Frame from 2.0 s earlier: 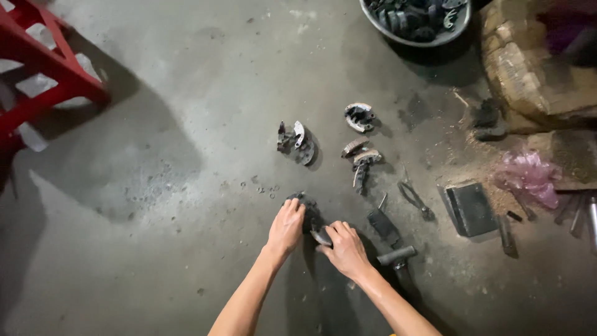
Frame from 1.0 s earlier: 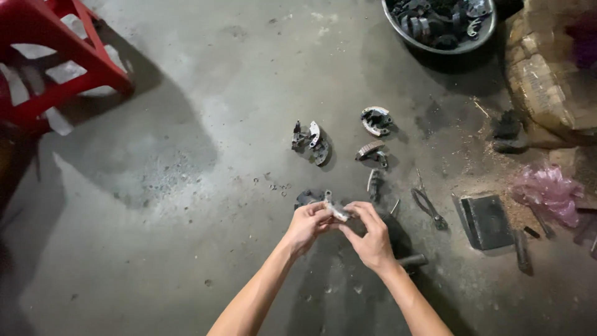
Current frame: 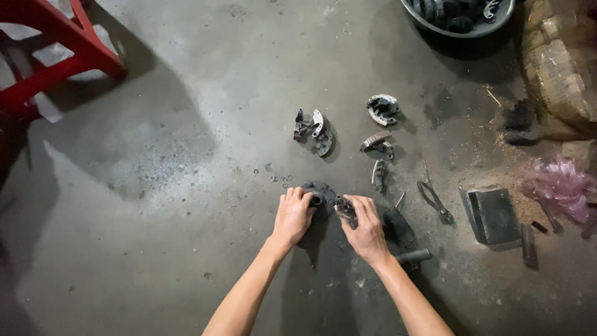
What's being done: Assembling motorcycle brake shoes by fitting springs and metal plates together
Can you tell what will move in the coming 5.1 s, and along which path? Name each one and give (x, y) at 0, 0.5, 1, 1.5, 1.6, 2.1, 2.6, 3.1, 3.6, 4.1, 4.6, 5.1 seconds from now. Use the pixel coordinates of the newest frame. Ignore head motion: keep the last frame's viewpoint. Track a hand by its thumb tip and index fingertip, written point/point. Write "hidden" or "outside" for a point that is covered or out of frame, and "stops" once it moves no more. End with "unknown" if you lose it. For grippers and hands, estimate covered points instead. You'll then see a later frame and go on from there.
dark round hub plate: (316, 200) (323, 200) (327, 199) (328, 194) (329, 193) (331, 195) (312, 192) (310, 194) (314, 199) (313, 197) (303, 181) (285, 176)
curved shoe with pale lining: hidden hidden hidden hidden hidden hidden hidden hidden (271, 212) (271, 196) (264, 178) (252, 174)
curved shoe with pale lining: (346, 210) (340, 216) (339, 216) (342, 222) (342, 222) (342, 222) (342, 222) (330, 217) (316, 239) (308, 239) (299, 225) (281, 207)
curved shoe with brownish ribbed lining: (375, 139) (375, 139) (375, 139) (384, 138) (377, 128) (344, 111) stops
curved shoe with pale lining: (386, 149) (386, 149) (386, 149) (396, 142) (398, 140) (409, 131) (340, 199) (336, 204) (329, 204) (328, 196) (313, 173) (313, 173)
worn gray metal shoe: (325, 144) (325, 144) (325, 144) (325, 144) (325, 144) (325, 144) (325, 144) (325, 144) (325, 144) (325, 144) (325, 136) (341, 135)
left hand: (314, 213)/(312, 199) (323, 210)/(316, 203) (324, 208)/(317, 201) (323, 205)/(322, 198) (324, 205)/(323, 198) (326, 205)/(323, 200) (332, 209)/(331, 202) (312, 203)/(305, 192) (315, 207)/(316, 204) (316, 208)/(320, 202) (312, 211)/(315, 200) (313, 154)/(316, 150)
right hand: (342, 216)/(344, 196) (339, 225)/(339, 201) (335, 228)/(341, 201) (388, 139)/(387, 133) (381, 129)/(380, 126) (403, 140)/(409, 134) (350, 199)/(348, 184) (348, 203)/(349, 195) (333, 213)/(329, 190) (336, 210)/(330, 192) (318, 138)/(336, 141) (334, 144)/(346, 132)

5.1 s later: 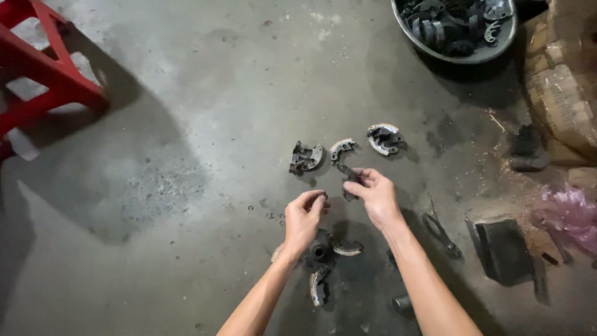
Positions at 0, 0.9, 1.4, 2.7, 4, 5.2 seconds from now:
worn gray metal shoe: (350, 177) (233, 226) stops
worn silver metal shoe: (312, 157) (321, 158) (302, 189) (237, 191) stops
worn dark metal shoe: (297, 159) (297, 159) (297, 159) (311, 183) (298, 208) (285, 201)
left hand: (323, 199)/(325, 193) (275, 214)/(269, 206) (299, 192)/(301, 190) (307, 194)/(301, 175) (303, 214)/(302, 202) (286, 207)/(286, 192)
right hand: (343, 186)/(353, 171) (316, 170)/(327, 162) (319, 195)/(320, 190) (321, 178)/(322, 171) (420, 205)/(433, 199) (432, 205)/(436, 199)

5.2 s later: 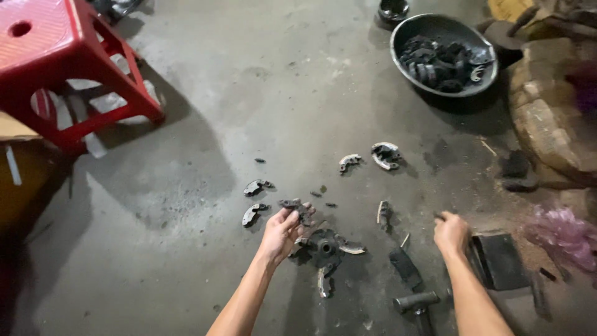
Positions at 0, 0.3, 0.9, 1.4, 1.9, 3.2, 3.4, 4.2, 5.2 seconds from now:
worn gray metal shoe: (252, 214) (252, 214) (252, 214) (252, 214) (278, 215) (295, 219) (293, 221) (278, 260) (278, 260)
worn silver metal shoe: (255, 187) (255, 187) (255, 187) (255, 187) (255, 187) (255, 187) (255, 187) (266, 195) (300, 217)
worn dark metal shoe: (297, 209) (297, 211) (301, 221) (281, 239) (280, 263) stops
thin metal rod: (439, 217) (455, 199) (339, 227) (353, 208) (338, 213) (344, 219) (346, 225) (369, 207) (340, 226)
left hand: (297, 213)/(298, 202) (300, 217)/(301, 203) (310, 227)/(305, 213) (284, 245)/(280, 237) (284, 218)/(280, 208) (305, 226)/(299, 213) (305, 228)/(300, 216) (267, 204)/(261, 200) (303, 224)/(299, 209)
right hand: (436, 222)/(439, 216) (457, 188)/(457, 189) (315, 232)/(324, 229) (342, 215)/(345, 213) (314, 215)/(313, 211) (305, 232)/(323, 226) (308, 235)/(322, 232) (352, 207)/(354, 205) (317, 230)/(326, 229)

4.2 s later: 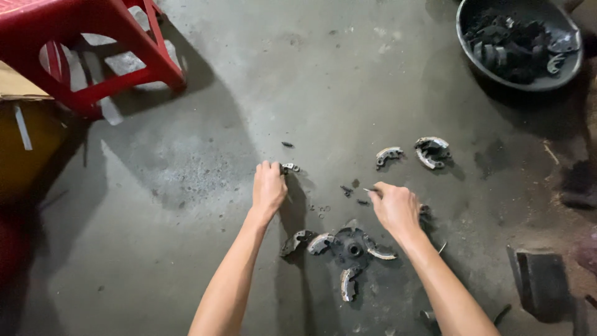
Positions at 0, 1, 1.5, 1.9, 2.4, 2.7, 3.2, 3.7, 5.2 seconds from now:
dark round hub plate: (354, 249) (354, 249) (354, 249) (354, 249) (354, 249) (354, 249) (354, 249) (354, 249) (380, 225)
worn gray metal shoe: (296, 242) (296, 242) (296, 242) (319, 237) (434, 233) (513, 230) (545, 238) hidden hidden
worn silver metal shoe: (285, 169) (324, 198) (296, 221) (313, 237) (418, 231) (491, 227) (533, 237) hidden hidden
worn dark metal shoe: (289, 247) (289, 247) (303, 242) (314, 238) (406, 230) (468, 225) (505, 237) hidden hidden
thin metal rod: (392, 197) (357, 211) (421, 177) stops
left hand: (283, 178)/(277, 173) (319, 204)/(317, 188) (293, 232)/(285, 224) (293, 245)/(278, 225) (279, 246)/(273, 232) (302, 254)/(299, 238) (315, 248)/(313, 236) (313, 242)/(310, 229) (343, 236)/(349, 230)
right hand: (373, 194)/(374, 192) (333, 213)/(343, 213) (408, 176)/(403, 179) (319, 231)/(313, 221) (323, 224)/(318, 225) (435, 217)/(427, 206) (491, 242)/(472, 221) outside (366, 237)/(377, 217)

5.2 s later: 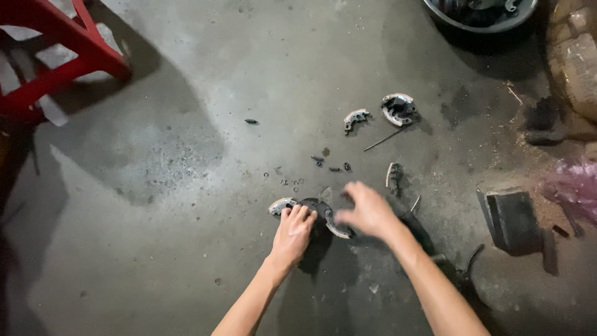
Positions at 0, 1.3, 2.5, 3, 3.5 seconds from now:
right hand: (335, 220)/(346, 198) (331, 190)/(331, 183) (317, 209)/(319, 203) (320, 205)/(321, 200) (319, 206)/(322, 206)

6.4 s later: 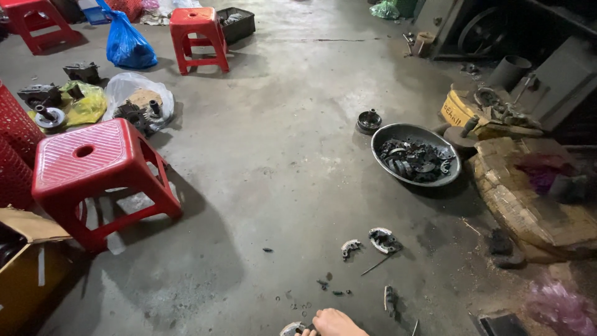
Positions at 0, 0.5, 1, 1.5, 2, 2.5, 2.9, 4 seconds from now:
small black rubber bushing: (349, 292) (349, 292) (349, 292) (349, 292) (361, 282) (345, 335) hidden hidden
right hand: (318, 328)/(322, 326) (320, 328)/(322, 324) (333, 247)/(328, 233) (381, 241)/(380, 239) (363, 289)/(362, 284) outside outside outside

